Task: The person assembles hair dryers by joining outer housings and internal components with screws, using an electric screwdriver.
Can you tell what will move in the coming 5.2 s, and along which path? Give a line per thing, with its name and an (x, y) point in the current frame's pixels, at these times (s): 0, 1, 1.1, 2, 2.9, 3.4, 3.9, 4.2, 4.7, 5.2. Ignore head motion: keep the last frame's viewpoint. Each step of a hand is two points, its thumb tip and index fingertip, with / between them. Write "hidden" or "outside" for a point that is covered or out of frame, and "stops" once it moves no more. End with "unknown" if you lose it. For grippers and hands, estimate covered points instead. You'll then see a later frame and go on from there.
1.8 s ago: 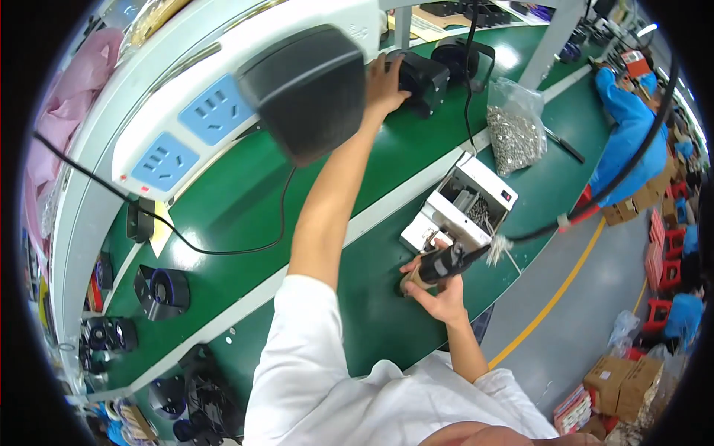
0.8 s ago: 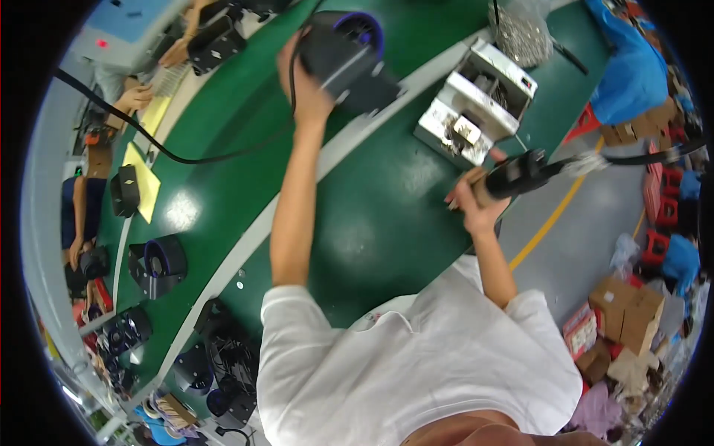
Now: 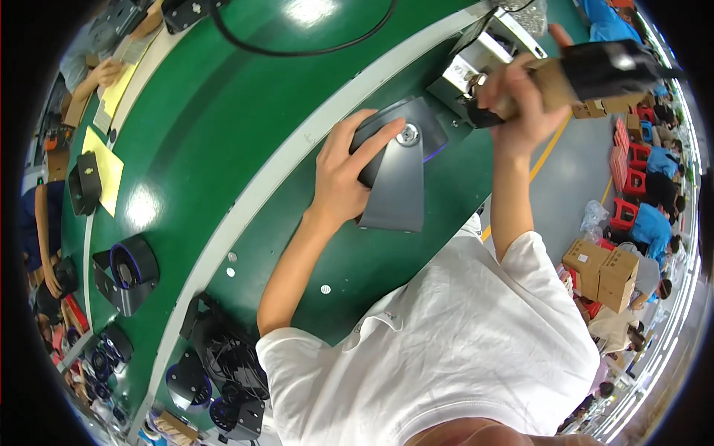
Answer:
electric screwdriver: (575, 78) (606, 118) (606, 109) (583, 109) (553, 130) (522, 115) (510, 115) (520, 119) (554, 81) (567, 67)
black and purple fan housing with bracket: (397, 156) (386, 157) (387, 158) (392, 152) (304, 76) (236, 72) stops
black and purple fan housing with bracket: outside outside outside outside outside outside outside outside (378, 145) (398, 166)
left hand: (396, 166)/(400, 124) (384, 145)/(359, 104) (374, 140)/(367, 116) (370, 150)/(413, 164) (268, 70)/(277, 70) outside outside outside (369, 141)/(374, 111) (396, 167)/(402, 136)
right hand: (513, 70)/(541, 26) (542, 97)/(586, 52) (553, 74)/(601, 59) (501, 98)/(549, 20) (518, 122)/(544, 101) (490, 124)/(506, 100) (480, 125)/(495, 97) (488, 127)/(506, 99) (506, 61)/(543, 46) (502, 65)/(531, 20)

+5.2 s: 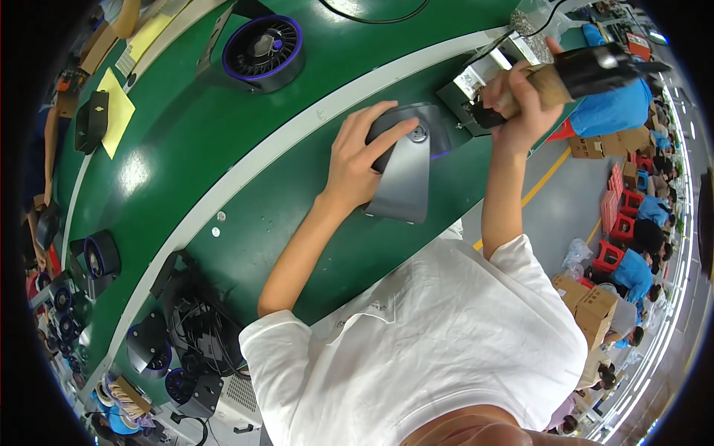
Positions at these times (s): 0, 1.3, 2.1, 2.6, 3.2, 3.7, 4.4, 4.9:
electric screwdriver: (567, 80) (543, 91) (523, 39) (511, 39) (485, 42) (518, 93) (409, 54) (419, 54)
black and purple fan housing with bracket: (404, 156) (388, 138) (384, 128) (384, 127) (379, 126) (393, 119) (278, 37) (302, 53)
left hand: (404, 154)/(416, 122) (364, 130)/(391, 139) (374, 133)/(410, 144) (370, 128)/(407, 142) (364, 130)/(400, 141) (364, 129)/(400, 137) (263, 64)/(233, 58) (253, 150)/(246, 141)
right hand: (512, 72)/(541, 41) (504, 75)/(534, 66) (464, 43)/(494, 1) (448, 43)/outside (425, 67)/(440, 6) (474, 75)/(503, 55) (386, 82)/(395, 60) (442, 47)/(385, 38)

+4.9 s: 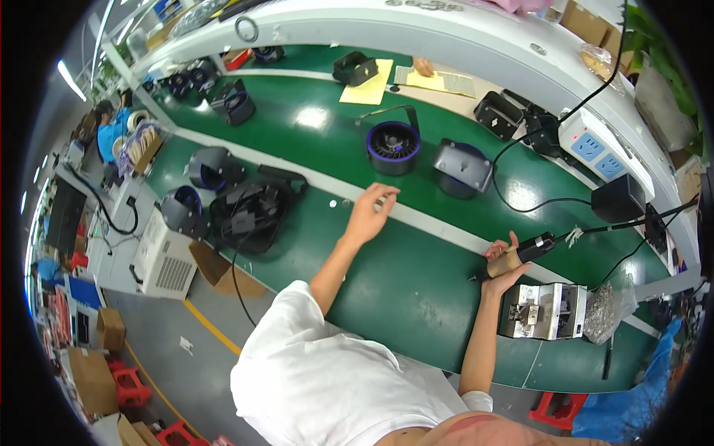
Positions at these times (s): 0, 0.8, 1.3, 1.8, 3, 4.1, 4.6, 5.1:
electric screwdriver: (518, 256) (515, 235) (510, 236) (510, 242) (502, 239) stops
yellow snack in clear wrapper: (597, 61) (597, 61) (597, 61) (597, 61) (597, 61) (597, 61) (605, 71) outside
left hand: (393, 197)/(396, 191) (231, 431)/(188, 345) outside unknown
right hand: (533, 262)/(512, 230) (509, 241)/(504, 231) (509, 240)/(504, 231) (506, 246)/(496, 239) (505, 244)/(492, 237) (502, 247)/(489, 243) stops

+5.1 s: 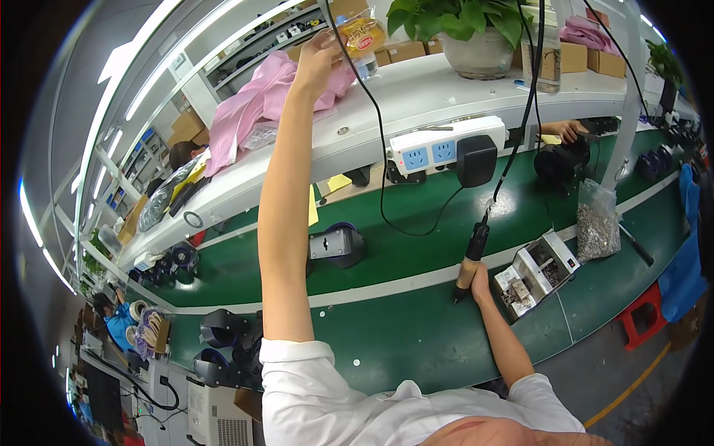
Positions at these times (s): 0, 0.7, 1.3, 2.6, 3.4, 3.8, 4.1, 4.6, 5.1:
electric screwdriver: (472, 258) (464, 255) (470, 258) (482, 260) (497, 266) stops
yellow snack in clear wrapper: (360, 37) (196, 232) (418, 192) hidden hidden hidden hidden hidden hidden
left hand: (342, 37)/(345, 31) (218, 216)/(201, 196) (409, 186)/(419, 182) (320, 262)/(318, 257) (318, 277)/(302, 270) (452, 272)/(447, 255) (456, 275)/(452, 256) stops
right hand: (473, 259)/(463, 266) (475, 261)/(466, 267) (474, 261)/(462, 268) (475, 260)/(468, 268) (496, 265)/(480, 265) (501, 265)/(480, 263) (498, 272)/(487, 256) (474, 270)/(493, 259) (472, 273)/(491, 265)

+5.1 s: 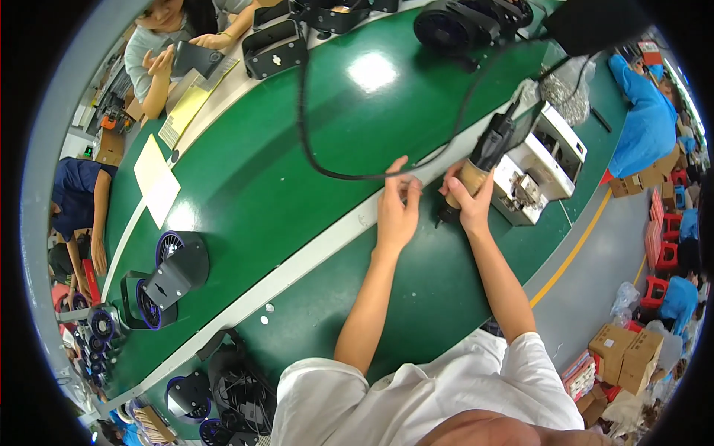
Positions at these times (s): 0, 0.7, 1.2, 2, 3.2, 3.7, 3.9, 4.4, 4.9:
electric screwdriver: (482, 162) (455, 159) (452, 156) (457, 159) (564, 172) (558, 235) (542, 241) (542, 228) (569, 169)
black and purple fan housing with bracket: (448, 28) (436, 36) (426, 40) (413, 45) (439, 247) (440, 251) (439, 254) (423, 247) (412, 219)
left hand: (415, 186)/(402, 160) (449, 38)/(434, 7) (437, 33)/(417, 8) (420, 36)/(402, 13) (431, 252)/(450, 232) (438, 257)/(453, 227) (439, 260)/(453, 229) (435, 251)/(444, 209) (406, 230)/(441, 249)
right hand: (450, 178)/(467, 157) (430, 179)/(451, 151) (429, 180)/(449, 151) (434, 183)/(450, 147) (530, 169)/(547, 157) (502, 238)/(560, 143) (479, 245)/(532, 149) (494, 230)/(529, 144) (542, 160)/(554, 155)

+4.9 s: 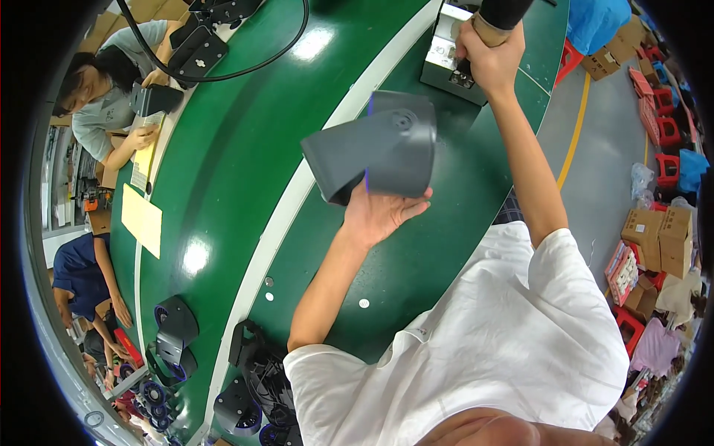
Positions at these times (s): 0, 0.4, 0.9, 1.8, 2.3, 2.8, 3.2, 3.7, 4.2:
electric screwdriver: (499, 18) (498, 15) (447, 26) (436, 25) (423, 30) (428, 21) (547, 61) (515, 87) (517, 99)
black and purple fan housing with bracket: (379, 148) (384, 150) (390, 154) (393, 154) (394, 154) (395, 154) (337, 136) (212, 152) (212, 152)
black and purple fan housing with bracket: outside outside outside outside outside outside outside outside (297, 11)
right hand: (464, 20)/(477, 12) (435, 2)/outside (361, 52)/outside (355, 48)/outside (347, 58)/outside (376, 70)/(387, 63) (496, 65)/(508, 20) (484, 106)/(496, 75) (487, 111)/(503, 81)

